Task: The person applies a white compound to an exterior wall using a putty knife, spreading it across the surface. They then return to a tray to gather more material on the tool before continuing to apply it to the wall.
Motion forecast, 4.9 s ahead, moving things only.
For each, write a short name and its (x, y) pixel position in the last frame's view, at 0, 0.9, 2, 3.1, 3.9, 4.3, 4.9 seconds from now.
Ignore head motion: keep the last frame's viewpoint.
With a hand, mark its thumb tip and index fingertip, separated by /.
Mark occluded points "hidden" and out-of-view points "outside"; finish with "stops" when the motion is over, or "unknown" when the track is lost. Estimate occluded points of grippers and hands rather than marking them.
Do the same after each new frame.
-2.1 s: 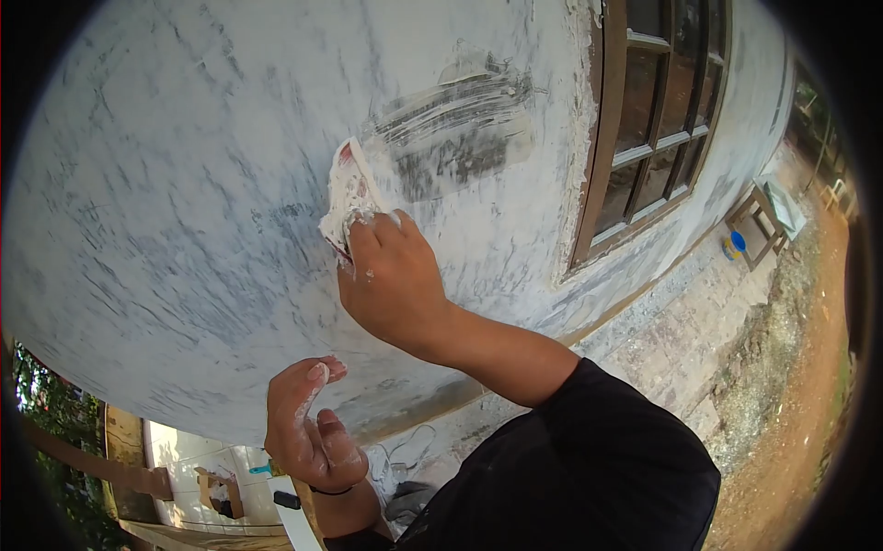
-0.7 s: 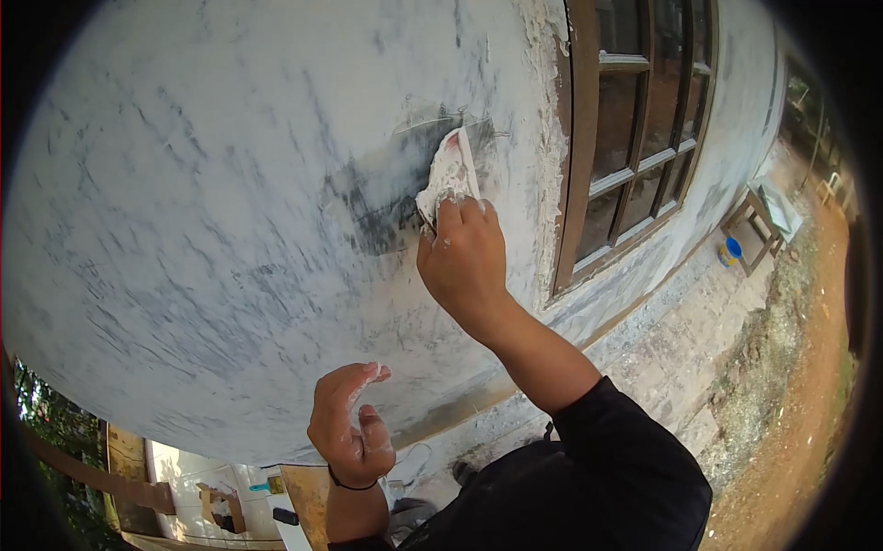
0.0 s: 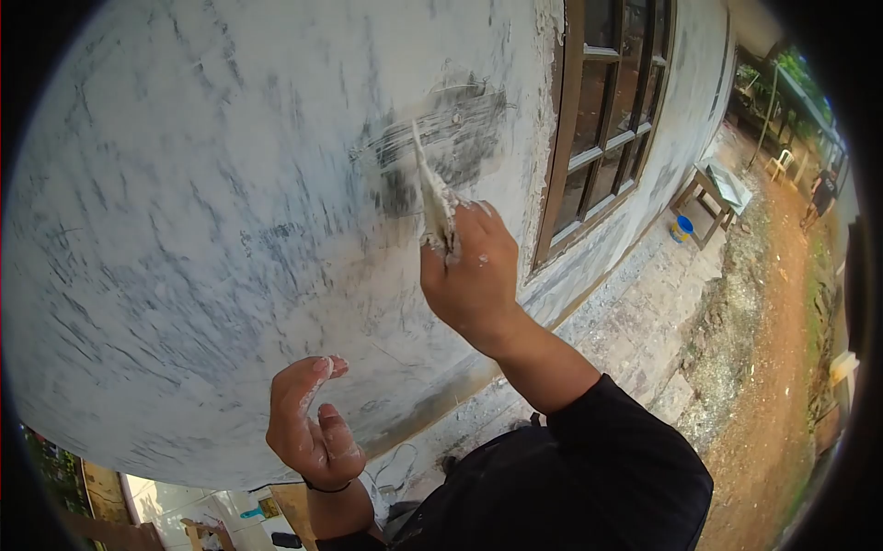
red putty knife coated in white compound: (436, 196) (488, 178) (468, 121) (421, 168) (469, 156) (481, 141) (497, 143)
left hand: (326, 408)/(320, 363) (353, 359)/(356, 313) (366, 327)/(375, 288) (345, 363)/(347, 308) (371, 362)/(374, 305) (359, 396)/(361, 339) (368, 356)/(368, 295)
right hand: (432, 241)/(439, 218) (472, 213)/(484, 184) (444, 163)/(461, 130) (392, 217)/(407, 184) (496, 163)/(491, 147) (473, 185)/(482, 170) (527, 154)/(523, 135)

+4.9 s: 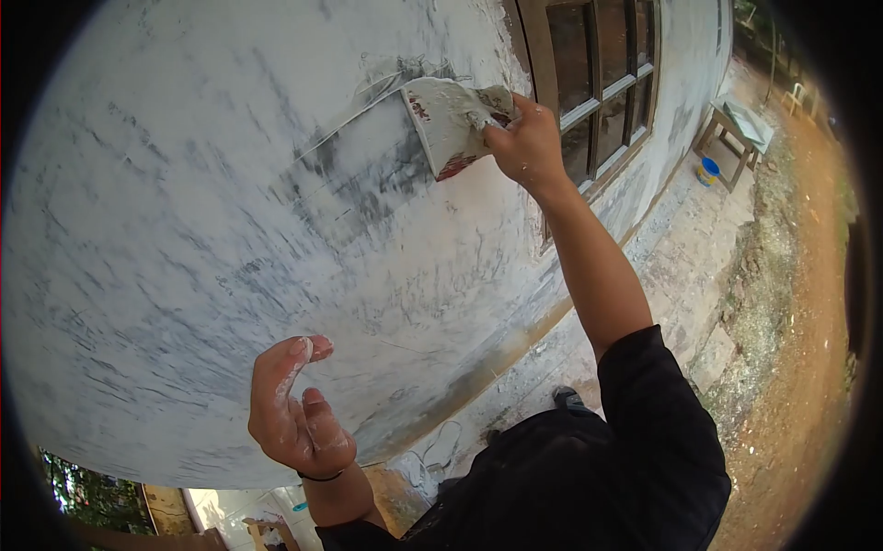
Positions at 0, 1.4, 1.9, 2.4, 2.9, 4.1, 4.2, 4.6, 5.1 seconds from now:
red putty knife coated in white compound: (453, 124) (406, 116) (381, 135) (375, 103) (401, 167) (373, 156) (435, 116) (473, 95) (257, 299)
left hand: (309, 391)/(294, 341) (307, 412)/(292, 366) (316, 406)/(295, 353) (313, 405)/(300, 358) (345, 379)/(332, 316) (317, 433)/(284, 381) (334, 419)/(305, 363) (344, 396)/(327, 346) (291, 467)/(249, 421)
right hand: (488, 128)/(482, 108) (406, 171)/(408, 152) (420, 132)/(415, 111) (379, 160)/(381, 148) (438, 171)/(429, 148) (412, 157)/(405, 129) (467, 120)/(463, 97) (476, 129)/(484, 108) (286, 314)/(279, 296)

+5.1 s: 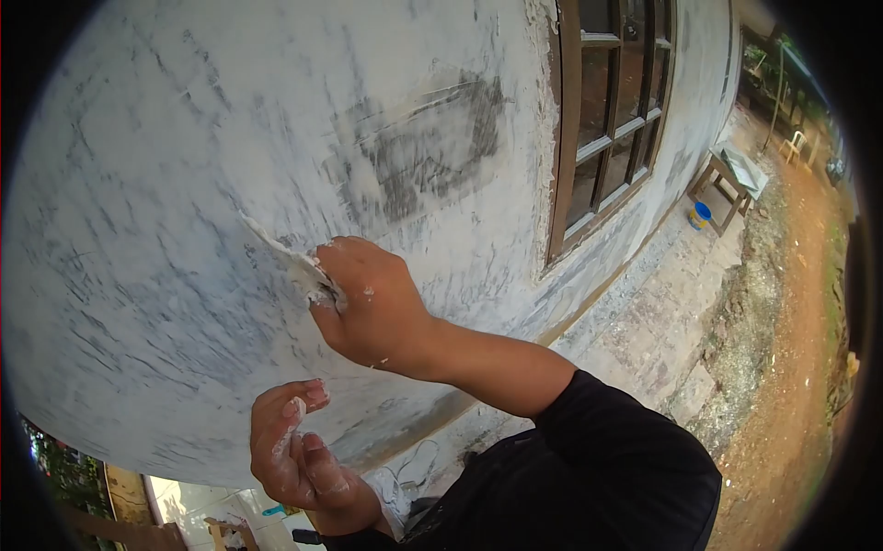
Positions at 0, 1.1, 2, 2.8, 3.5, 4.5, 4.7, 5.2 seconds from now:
red putty knife coated in white compound: (299, 267) (454, 118) (527, 133) (304, 253) (300, 365) (232, 385) (230, 373) (278, 406)
left hand: (317, 451)/(284, 392) (365, 421)/(358, 373) (479, 346)/(482, 292) (304, 462)/(284, 421) (268, 482)/(257, 458) (265, 496)/(252, 476) (280, 510)/(252, 483) (288, 517)/(260, 490)
right hand: (326, 289)/(326, 268) (436, 173)/(443, 155) (547, 141)/(554, 125) (317, 310)/(312, 290) (311, 362)/(311, 355) (272, 410)/(242, 404) (259, 399)/(240, 394) (304, 432)/(292, 425)

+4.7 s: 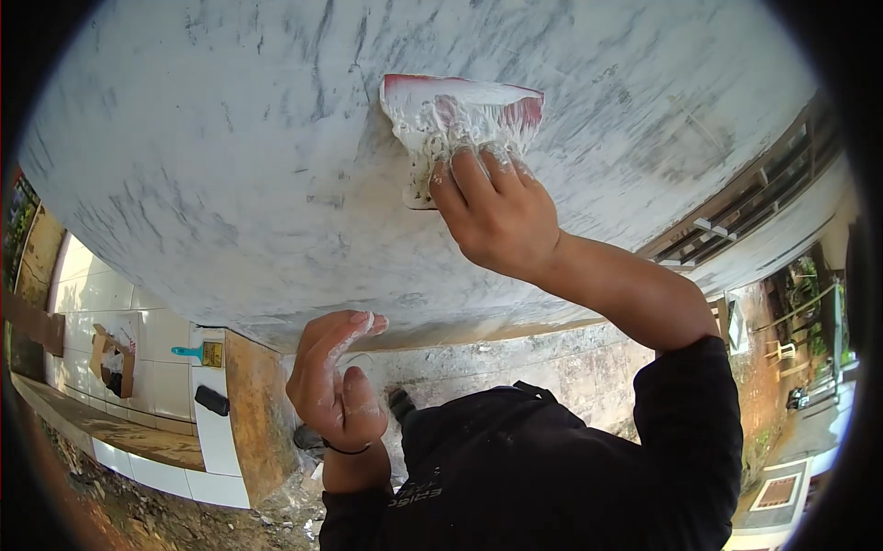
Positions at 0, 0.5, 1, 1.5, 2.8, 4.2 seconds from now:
red putty knife coated in white compound: (459, 129) (410, 221) (439, 54) (445, 121) (485, 4) outside
left hand: (357, 378)/(351, 313) (347, 393)/(342, 331) (366, 364)/(368, 318) (369, 363)/(376, 316) (374, 368)/(382, 314) (415, 391)/(449, 329)
right hand: (458, 191)/(449, 164) (419, 274)/(413, 256) (494, 57)/(476, 32) (432, 189)/(434, 172) (487, 89)/(490, 60) (538, 32)/(546, 26)

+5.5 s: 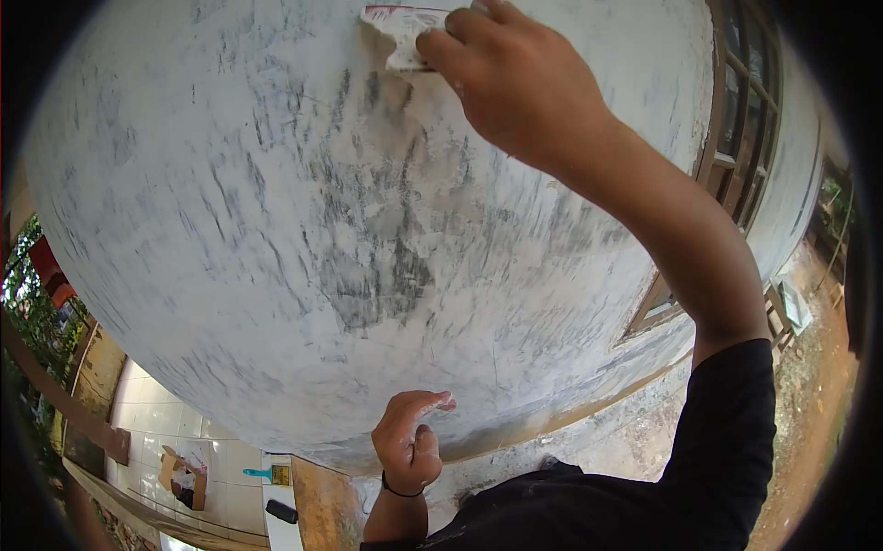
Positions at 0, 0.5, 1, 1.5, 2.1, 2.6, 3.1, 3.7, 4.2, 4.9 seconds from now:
red putty knife coated in white compound: (408, 33) (471, 239) (462, 67) (445, 271) (439, 0) (439, 230) (802, 172) (805, 331) (819, 357) (822, 290)
left hand: (421, 437)/(440, 397) (456, 438)/(485, 400) (481, 434)/(514, 398) (472, 437)/(501, 401) (457, 422)/(488, 387) (499, 428)/(525, 395) (722, 403)/(737, 374) (801, 337)/(804, 338) (816, 318)/(819, 321) (816, 274)/(816, 274)
right hand: (460, 73)/(456, 66) (485, 298)/(480, 282) (480, 133)/(473, 112) (491, 290)/(479, 278) (487, 11)/outside (483, 247)/(485, 240) (817, 160)/(806, 142) (810, 336)/(807, 335) (823, 359)/(821, 361) (825, 290)/(823, 292)

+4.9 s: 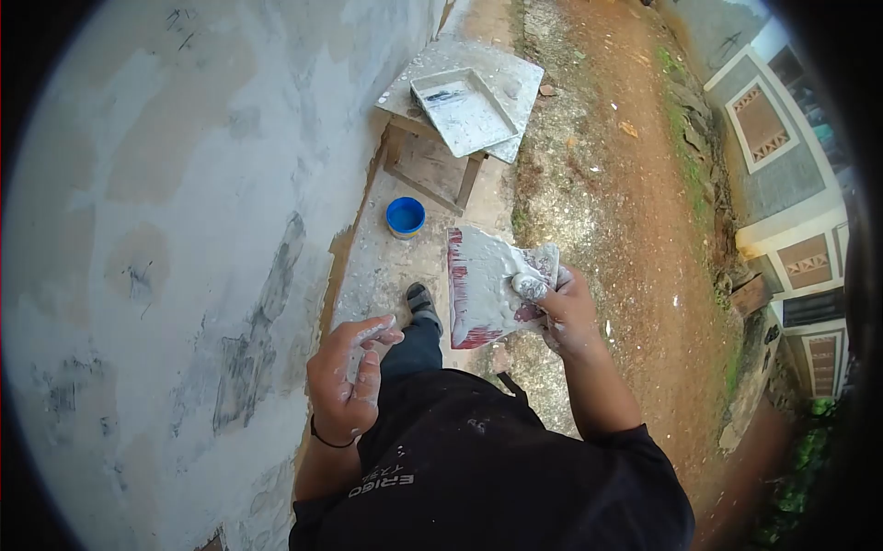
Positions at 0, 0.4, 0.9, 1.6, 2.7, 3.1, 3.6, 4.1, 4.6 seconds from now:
red putty knife coated in white compound: (497, 285) (582, 134) (497, 82) (450, 98) (428, 102) (441, 107) (455, 75) (435, 87) (453, 75)
left hand: (369, 351)/(382, 319) (489, 64)/(505, 56) (464, 62)/(467, 57) (453, 91)/(457, 90) (431, 68)/(433, 67) (436, 71)/(439, 70) (437, 73)/(439, 73) (436, 77)/(438, 77) (435, 82)/(437, 80)
right hand: (519, 283)/(513, 270) (594, 136)/(594, 135) (504, 81)/(502, 81) (452, 103)/(451, 99) (432, 106)/(430, 101) (451, 105)/(445, 107) (465, 74)/(457, 72) (445, 84)/(442, 84) (459, 74)/(456, 74)

